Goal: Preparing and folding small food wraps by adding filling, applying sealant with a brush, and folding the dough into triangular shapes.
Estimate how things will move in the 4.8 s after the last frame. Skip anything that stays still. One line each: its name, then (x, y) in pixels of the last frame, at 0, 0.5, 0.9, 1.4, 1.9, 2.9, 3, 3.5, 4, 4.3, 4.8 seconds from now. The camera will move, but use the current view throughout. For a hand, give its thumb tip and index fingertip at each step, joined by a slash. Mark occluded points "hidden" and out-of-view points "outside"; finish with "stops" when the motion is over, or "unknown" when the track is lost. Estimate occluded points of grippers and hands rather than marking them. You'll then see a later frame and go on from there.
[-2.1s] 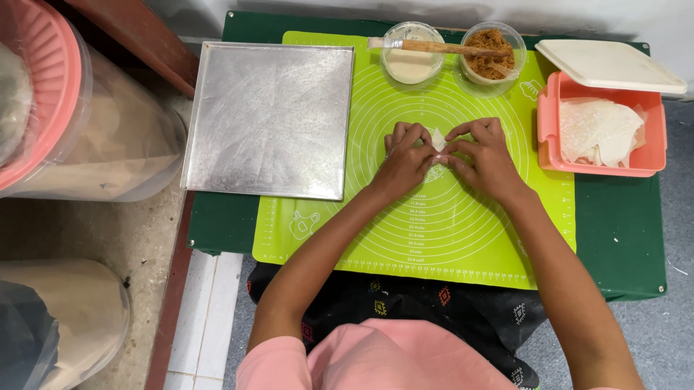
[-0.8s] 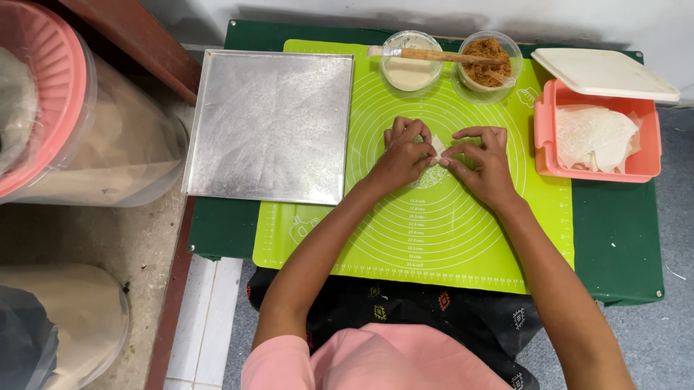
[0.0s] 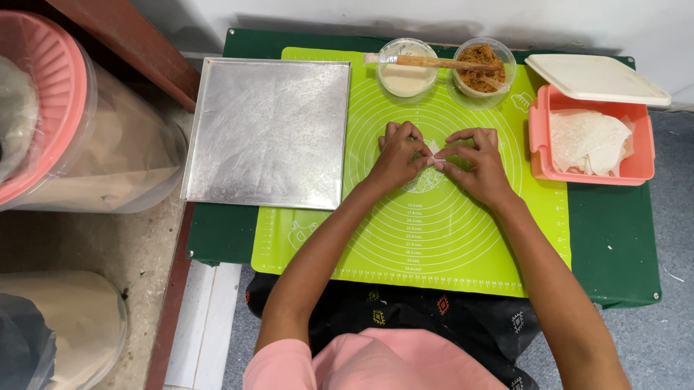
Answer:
small rolled white wrap: (434, 158) (433, 157) (435, 154) (435, 153) (433, 151) (435, 142) (435, 141) (440, 136) (446, 133) (431, 141) (323, 137)
left hand: (428, 162)/(426, 161) (428, 166)/(427, 160) (428, 161)/(424, 160) (429, 156)/(426, 157) (427, 154)/(427, 154) (432, 145)/(432, 146) (432, 141)/(432, 145) (431, 138)/(431, 140) (439, 136)/(437, 134) (424, 145)/(424, 140) (315, 147)/(312, 136)
right hand: (436, 165)/(436, 157) (438, 162)/(436, 155) (438, 159)/(440, 155) (437, 155)/(438, 150) (436, 153)/(438, 150) (439, 141)/(442, 141) (441, 138)/(440, 139) (448, 134)/(446, 131) (447, 139)/(454, 127) (433, 142)/(440, 138) (320, 141)/(319, 131)

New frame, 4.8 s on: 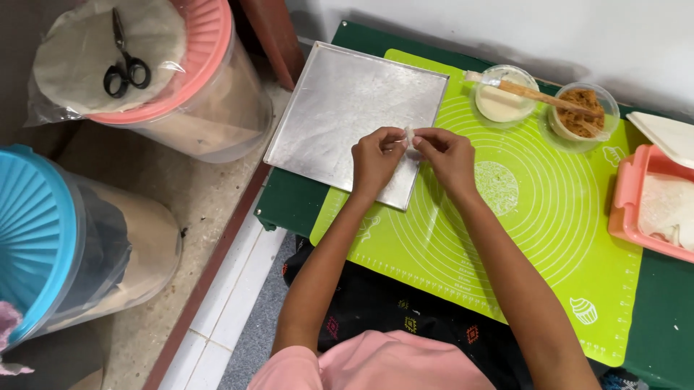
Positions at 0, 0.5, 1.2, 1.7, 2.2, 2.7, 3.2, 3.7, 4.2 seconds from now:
small rolled white wrap: (410, 139) (388, 141) stops
triangular white pastry wrapper: hidden hidden hidden (687, 205) outside (645, 214) (514, 195) (503, 191) (506, 192)
left hand: (404, 145)/(404, 135) (389, 154)/(384, 140) (537, 164)/(518, 172) (641, 209)/(649, 201) (657, 187)/(667, 186) (634, 215)/(660, 161) (497, 197)/(500, 181) (487, 196)/(480, 191) (491, 188)/(481, 188)
right hand: (411, 140)/(412, 131) (400, 150)/(399, 136) (575, 192)/(579, 194) (672, 207)/(684, 214) (669, 212)/(679, 220) (659, 213)/(671, 202) (526, 186)/(539, 172) (515, 187)/(528, 172) (525, 180)/(531, 171)

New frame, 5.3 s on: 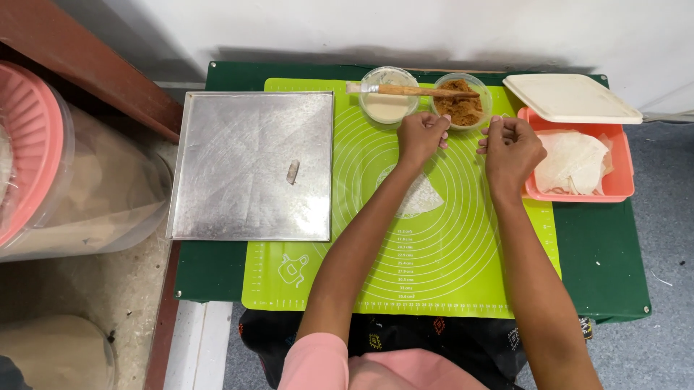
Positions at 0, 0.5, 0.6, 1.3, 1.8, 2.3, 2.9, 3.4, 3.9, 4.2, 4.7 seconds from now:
small clear plastic spoon: (477, 118) (474, 120) (475, 121) (481, 121) (439, 190) (438, 193) (440, 193) (446, 190) (445, 190) (457, 183) (485, 116)
left hand: (447, 121)/(445, 125) (445, 123)/(446, 127) (444, 122)/(445, 127) (436, 130)/(439, 129) (403, 208)/(402, 186) (412, 207)/(408, 190) (411, 205)/(409, 193) (410, 202)/(407, 193) (406, 194)/(412, 189) (407, 189)/(412, 187) (437, 132)/(437, 145)
right hand: (498, 118)/(493, 125) (492, 123)/(485, 130) (494, 125)/(487, 132) (501, 128)/(497, 134) (456, 193)/(454, 195) (458, 195)/(456, 195) (461, 195)/(458, 195) (470, 194)/(465, 196) (467, 194)/(463, 196) (479, 188)/(476, 190) (505, 122)/(496, 128)

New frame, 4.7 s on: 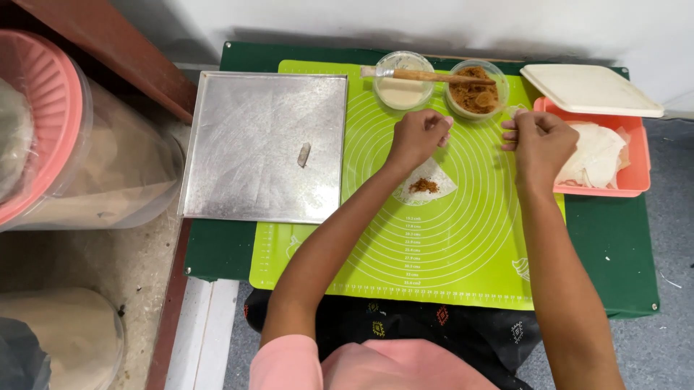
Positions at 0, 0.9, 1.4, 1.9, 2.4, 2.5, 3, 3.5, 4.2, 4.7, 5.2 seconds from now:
small clear plastic spoon: (500, 106) (498, 87) hidden hidden hidden hidden hidden hidden hidden hidden hidden
wooden-handled pastry brush: (427, 76) (427, 76) (430, 79) (461, 80) (451, 88) (447, 90) (505, 100) (516, 148) (496, 164) (501, 163) (491, 165)
left hand: (451, 120)/(451, 133) (444, 112)/(444, 117) (393, 103)/(392, 112) (394, 102)/(393, 110) (393, 103)/(392, 110) (393, 102)/(393, 109) (391, 101)/(390, 108) (399, 148)/(402, 147) (413, 176)/(405, 167) (412, 174)/(410, 165) (411, 174)/(411, 164)
right hand: (521, 111)/(512, 117) (514, 88)/(518, 82) (474, 93)/(472, 82) (502, 90)/(503, 90) (468, 84)/(469, 84) (465, 85)/(465, 86) (543, 91)/(538, 100) (563, 145)/(553, 152) (531, 160)/(528, 163) (539, 164)/(536, 165) (527, 164)/(522, 163)

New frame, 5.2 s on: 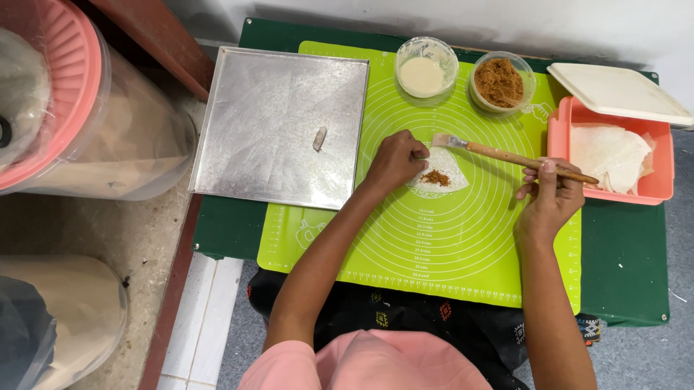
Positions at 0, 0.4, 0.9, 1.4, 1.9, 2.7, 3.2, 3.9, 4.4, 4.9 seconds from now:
wooden-handled pastry brush: (514, 158) (523, 163) (522, 165) (530, 162) (526, 162) (461, 64) (440, 68) stops
left hand: (426, 165)/(427, 154) (427, 166)/(428, 155) (426, 165)/(425, 156) (426, 165)/(426, 156) (425, 165)/(425, 156) (414, 90)/(417, 99) (412, 91)/(410, 94) (411, 91)/(411, 92) (426, 148)/(436, 144) (416, 167)/(425, 169)
right hand: (550, 160)/(544, 160) (562, 166)/(558, 165) (563, 168)/(560, 170) (568, 164)/(564, 167) (565, 163)/(561, 165) (507, 61)/(495, 71) (482, 64)/(476, 70) (484, 74)/(483, 74) (437, 168)/(441, 162) (409, 186)/(421, 187)

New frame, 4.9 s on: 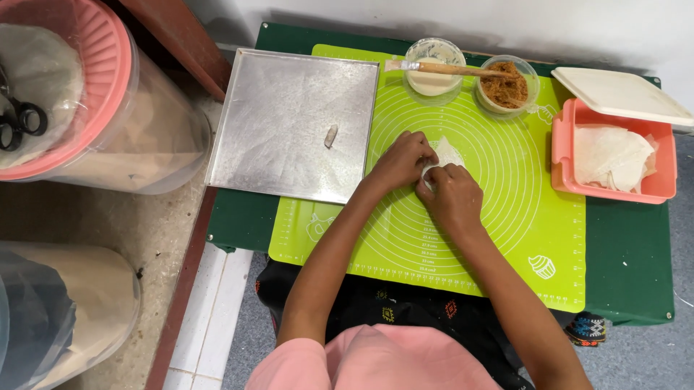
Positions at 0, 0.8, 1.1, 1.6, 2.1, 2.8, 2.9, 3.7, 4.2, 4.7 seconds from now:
left hand: (425, 163)/(434, 165) (440, 179)/(440, 172) (441, 182)/(440, 173) (440, 182)/(447, 173) (441, 183)/(445, 179) (441, 185)/(447, 167) (440, 186)/(443, 174) (438, 182)/(439, 180) (439, 184)/(439, 181) (442, 187)/(441, 186)
right hand: (419, 181)/(430, 182) (453, 174)/(457, 177) (463, 178)/(480, 177) (459, 180)/(471, 178) (454, 180)/(460, 179) (449, 187)/(447, 185) (453, 188)/(448, 184) (451, 182)/(456, 174) (450, 182)/(452, 177) (461, 186)/(450, 180)

